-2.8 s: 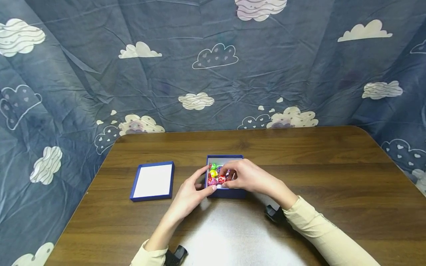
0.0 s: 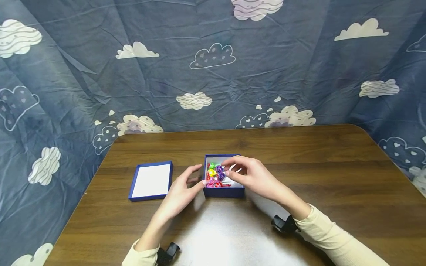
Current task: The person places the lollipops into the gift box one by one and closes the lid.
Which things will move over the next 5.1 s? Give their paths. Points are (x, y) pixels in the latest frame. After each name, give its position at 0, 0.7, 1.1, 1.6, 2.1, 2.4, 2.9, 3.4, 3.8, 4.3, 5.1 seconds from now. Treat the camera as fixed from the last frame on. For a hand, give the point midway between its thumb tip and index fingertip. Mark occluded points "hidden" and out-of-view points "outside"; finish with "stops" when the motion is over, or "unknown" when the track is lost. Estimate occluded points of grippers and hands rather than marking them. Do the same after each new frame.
blue box lid with white inside: (151, 181) (151, 181) (151, 181) (151, 182) (148, 184) (144, 183) (149, 176) (168, 169) (186, 162) (210, 153) (223, 156)
left hand: (210, 172) (159, 173) (139, 179) (138, 183) (139, 184) (134, 184) (136, 179) (152, 170) (173, 163) (195, 155) (207, 154)
right hand: (230, 170) (199, 179) (180, 184) (175, 182) (172, 186) (168, 184) (177, 177) (198, 166) (218, 159) (240, 147) (250, 152)

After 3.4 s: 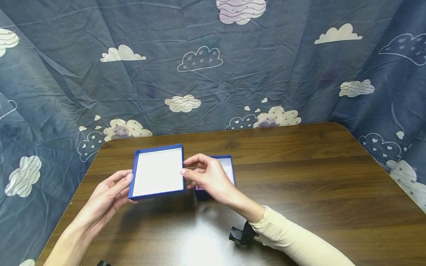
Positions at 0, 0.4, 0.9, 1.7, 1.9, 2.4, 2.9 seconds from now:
blue box lid with white inside: (158, 172) (177, 164) (200, 154) (213, 157) (214, 160) (214, 167) (215, 172)
left hand: (142, 174) (163, 166) (185, 157) (198, 156) (200, 157) (203, 162) (203, 169)
right hand: (189, 168) (208, 160) (230, 148) (239, 152) (240, 154) (239, 162) (239, 167)

